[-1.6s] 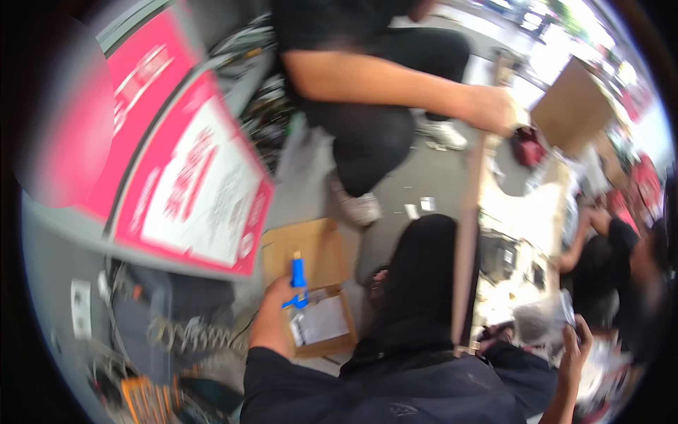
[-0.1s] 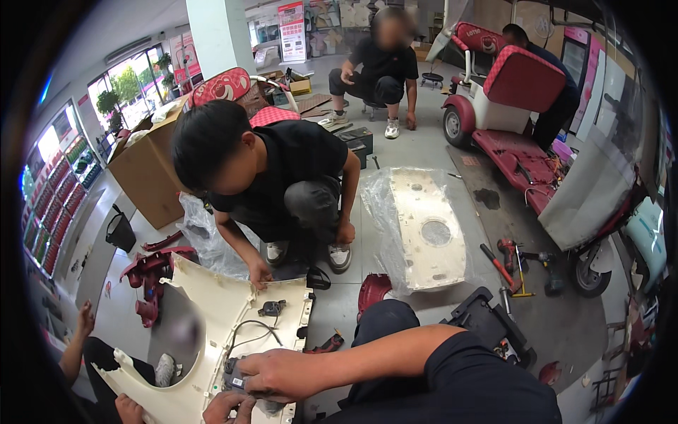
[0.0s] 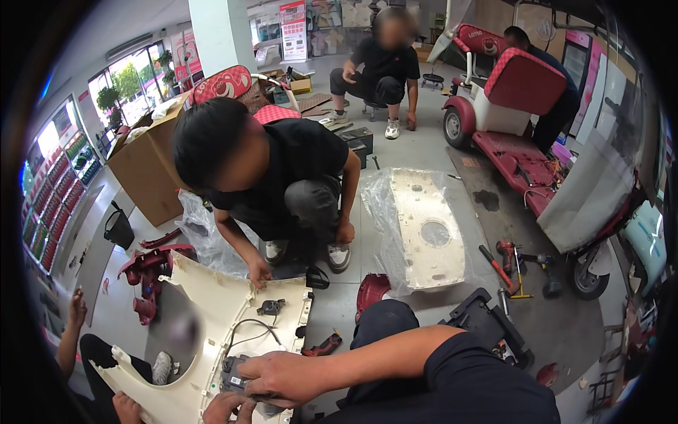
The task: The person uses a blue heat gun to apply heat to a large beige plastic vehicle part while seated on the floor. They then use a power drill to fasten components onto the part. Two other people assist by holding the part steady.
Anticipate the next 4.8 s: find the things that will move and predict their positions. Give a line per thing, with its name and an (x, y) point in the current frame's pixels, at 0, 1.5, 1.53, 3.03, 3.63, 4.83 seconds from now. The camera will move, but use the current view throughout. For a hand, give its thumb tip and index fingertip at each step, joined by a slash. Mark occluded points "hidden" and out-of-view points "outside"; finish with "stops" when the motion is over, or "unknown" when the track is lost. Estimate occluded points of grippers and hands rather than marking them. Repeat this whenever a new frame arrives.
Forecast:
large beige plastic vehicle panel: (217, 342) (190, 390) (190, 390) (206, 350) (201, 373) (205, 362)
red and black power drill: (326, 346) (326, 346) (326, 346) (325, 363) (251, 363) (265, 377)
left hand: (250, 401)/(245, 399) outside outside outside (219, 417)/(215, 417) (228, 420)/(220, 419)

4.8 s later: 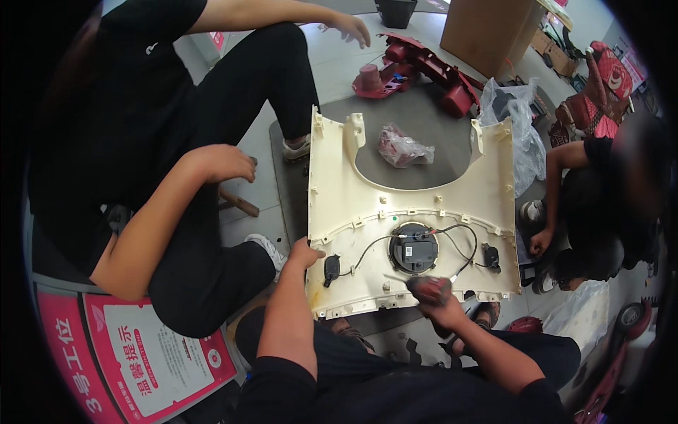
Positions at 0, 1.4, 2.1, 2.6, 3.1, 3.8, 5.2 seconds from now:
large beige plastic vehicle panel: (411, 217) (403, 227) (399, 216) (405, 221) (413, 231) (408, 243) (412, 253)
red and black power drill: (432, 295) (335, 234) (383, 266) (426, 339) (427, 330) stops
left hand: (325, 254)/(316, 241) (329, 247)/(325, 237) (333, 247)/(320, 231) (325, 247)/(321, 234) (341, 255)/(337, 237) (338, 259)/(337, 238) (322, 259)/(329, 238)
right hand: (419, 307)/(424, 298) (344, 247)/(356, 245) (377, 287)/(389, 274) (430, 332)/(417, 323) (339, 226)/(344, 225) (355, 228)/(360, 225) (380, 228)/(380, 228)

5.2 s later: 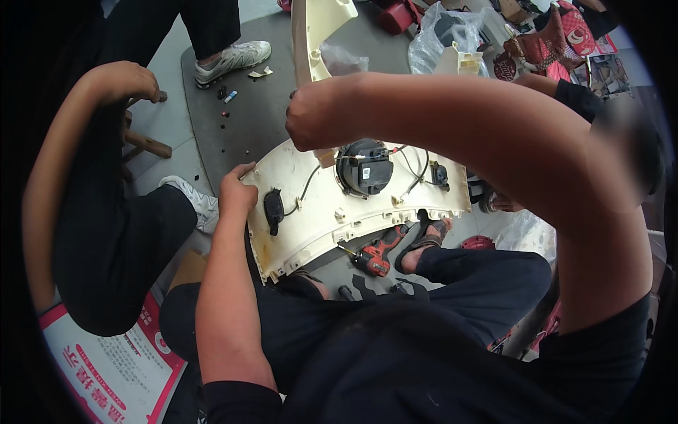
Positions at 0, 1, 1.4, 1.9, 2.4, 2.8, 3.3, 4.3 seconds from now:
large beige plastic vehicle panel: (360, 159) (357, 137) (370, 122) (349, 123) (345, 123) (353, 117) (372, 119) (385, 124)
left hand: (246, 188)/(251, 162) (263, 168)/(267, 143) (253, 173)/(252, 150) (263, 172)/(252, 164) (258, 145)/(253, 160) (266, 139)/(257, 133) (263, 137)/(270, 113) (292, 142)/(283, 121)
right hand: (318, 131)/(317, 130) (286, 107)/(285, 109) (416, 125)/(413, 109) (341, 124)/(344, 133) (337, 133)/(342, 140) (372, 127)/(367, 126) (405, 179)/(401, 180) (445, 165)/(446, 168)

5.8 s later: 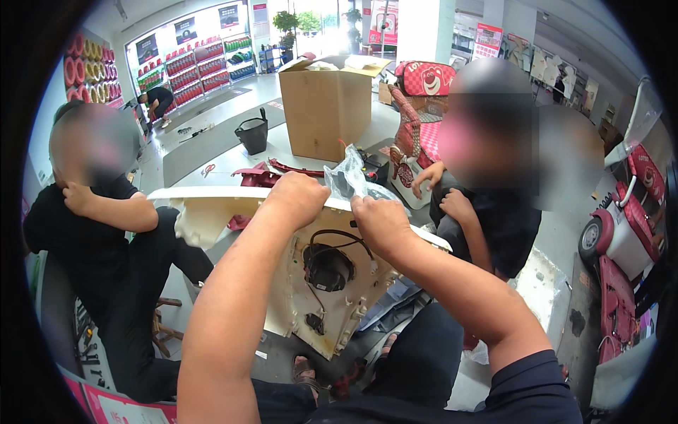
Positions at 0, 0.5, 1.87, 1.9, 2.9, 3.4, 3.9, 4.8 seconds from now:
large beige plastic vehicle panel: (312, 249) (314, 257) (285, 253) (284, 253) (304, 267) (295, 252) (289, 239) (304, 237)
left hand: (310, 203)/(310, 203) (311, 210)/(308, 211) (250, 277)/(254, 263) (249, 279)/(250, 264) (261, 242)/(255, 229) (265, 228)/(263, 213) (259, 202)/(270, 202) (266, 206)/(268, 206)
right hand: (362, 214)/(362, 211) (361, 196)/(363, 197) (364, 202)/(371, 201) (360, 204)/(367, 202) (376, 202)/(375, 201) (382, 208)/(385, 207) (381, 208)/(382, 206) (386, 196)/(386, 192)

